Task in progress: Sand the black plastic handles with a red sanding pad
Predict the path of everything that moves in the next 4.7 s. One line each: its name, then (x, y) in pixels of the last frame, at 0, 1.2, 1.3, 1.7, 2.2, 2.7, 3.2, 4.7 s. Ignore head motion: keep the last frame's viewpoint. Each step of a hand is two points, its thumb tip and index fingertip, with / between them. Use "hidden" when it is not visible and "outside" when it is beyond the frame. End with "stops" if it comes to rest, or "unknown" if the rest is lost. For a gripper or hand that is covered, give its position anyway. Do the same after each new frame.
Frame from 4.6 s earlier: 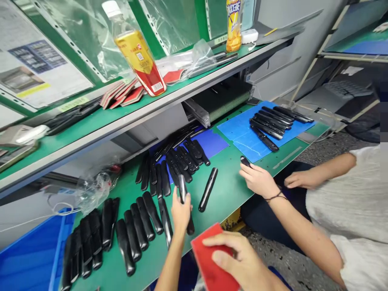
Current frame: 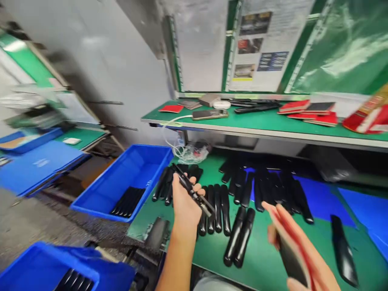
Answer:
red sanding pad: (294, 251) (338, 267) (310, 285) (338, 272) outside outside outside outside
black plastic handle: (193, 191) (242, 232) (248, 236) (250, 243) (270, 248) (298, 253) (346, 264) outside
left hand: (186, 173)/(190, 177) (235, 205)/(227, 210) (236, 206)/(228, 212) (245, 210)/(234, 215) (263, 216)/(252, 223) (279, 207)/(293, 208) (314, 225)/(328, 229) (309, 231)/(317, 238)
right hand: (296, 263)/(277, 213) (329, 255)/(311, 242) (322, 247)/(310, 237) (349, 263)/(324, 247) outside/(338, 273) outside outside/(381, 283) outside

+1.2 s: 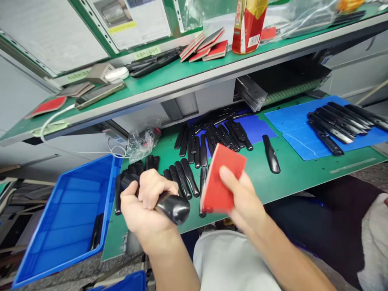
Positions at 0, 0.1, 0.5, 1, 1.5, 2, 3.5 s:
red sanding pad: (222, 179) (204, 207) (227, 182) (221, 218) (292, 169) (271, 174) (291, 230)
black plastic handle: (159, 199) (164, 200) (161, 205) (177, 199) (214, 183) (253, 167) (253, 189)
left hand: (135, 182)/(140, 189) (135, 183)/(138, 191) (143, 181)/(143, 190) (160, 176)/(159, 187) (199, 154)/(212, 148) (235, 151)/(243, 148) (232, 158)/(235, 160)
right hand: (208, 176)/(211, 171) (207, 172)/(213, 167) (228, 171)/(222, 168) (230, 186)/(221, 185) (294, 173)/(298, 162) (280, 172)/(271, 165) (301, 256)/(301, 251)

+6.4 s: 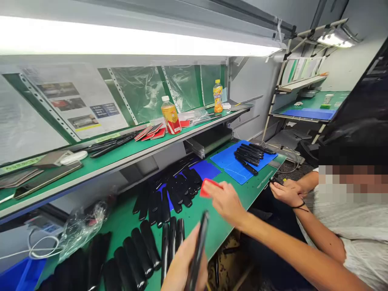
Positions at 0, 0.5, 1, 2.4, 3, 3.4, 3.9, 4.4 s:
red sanding pad: (209, 189) (231, 211) (195, 245) (230, 254) (254, 208) (245, 203) (258, 234) (262, 228)
black plastic handle: (198, 252) (199, 253) (191, 255) (182, 228) (201, 223) (194, 225) (200, 231) (205, 236)
left hand: (196, 234)/(203, 231) (191, 214)/(201, 217) (196, 215)/(202, 215) (172, 209)/(167, 218) (189, 204)/(185, 211) (191, 207)/(186, 214) (194, 206)/(189, 213) (207, 195)/(209, 184)
right hand: (209, 213)/(199, 207) (232, 217)/(224, 205) (205, 279)/(190, 260) (230, 223)/(218, 230) (246, 206)/(246, 212) (242, 204)/(243, 211) (263, 208)/(238, 207) (272, 239)/(254, 217)

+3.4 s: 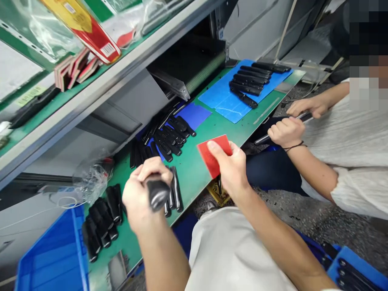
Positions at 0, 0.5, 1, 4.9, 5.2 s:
red sanding pad: (215, 155) (223, 197) (217, 203) (177, 136) (141, 172)
black plastic handle: (155, 188) (165, 191) (170, 196) (180, 188) (180, 188)
black plastic handle: hidden hidden hidden (136, 201) (146, 202)
left hand: (143, 171)/(141, 179) (149, 169)/(147, 177) (162, 154)/(165, 138) (127, 192)/(140, 184) (137, 195)/(152, 181)
right hand: (208, 159)/(214, 164) (236, 161)/(202, 163) (231, 217)/(204, 188) (173, 121)/(174, 127) (138, 187)/(141, 154)

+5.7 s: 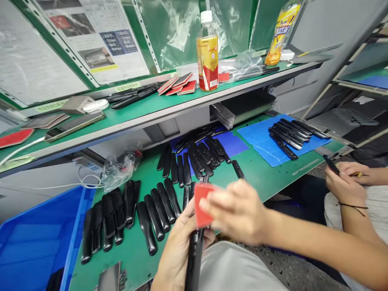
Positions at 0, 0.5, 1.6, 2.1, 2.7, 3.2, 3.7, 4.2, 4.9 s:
red sanding pad: (207, 205) (257, 214) (329, 232) (335, 242) (375, 240) (362, 244) outside outside (305, 244)
black plastic handle: (197, 238) (164, 199) (247, 220) (255, 227) (305, 237) (275, 223) (302, 255) (309, 240) (278, 274)
left hand: (205, 215)/(201, 193) (142, 178)/(162, 171) (239, 196)/(229, 192) (243, 198)/(235, 198) (293, 209)/(276, 212) (270, 210)/(251, 210) (288, 208)/(277, 222) (293, 207)/(283, 215) (267, 222)/(259, 237)
right hand: (211, 239)/(197, 221) (280, 260)/(253, 197) (329, 222)/(306, 217) (347, 230)/(329, 227) outside/(345, 239) outside/(345, 227) outside/(373, 246) outside (297, 240)/(298, 227)

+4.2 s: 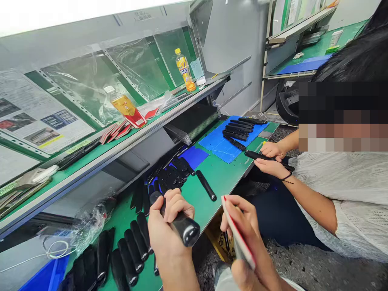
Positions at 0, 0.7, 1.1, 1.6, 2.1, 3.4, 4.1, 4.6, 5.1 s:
red sanding pad: (238, 231) (219, 223) (223, 250) (222, 205) hidden (196, 236) (204, 197) (189, 173) (196, 192)
black plastic handle: (176, 218) (145, 255) (143, 249) (129, 243) (178, 215) (174, 209) stops
black plastic handle: (206, 185) (206, 185) (206, 185) (206, 185) (206, 185) (192, 219) hidden hidden (170, 238)
left hand: (169, 197)/(164, 207) (128, 216)/(121, 230) (130, 220)/(122, 231) (116, 215)/(131, 206) (171, 191)/(178, 185) (182, 200)/(196, 197) unknown
right hand: (233, 258)/(228, 199) (217, 223)/(209, 211) (215, 260)/(215, 241) (218, 209)/(213, 190) (222, 229)/(216, 208) (243, 177)/(236, 168) (200, 183)/(195, 182) (166, 214)/(176, 178) (198, 206)/(194, 178)

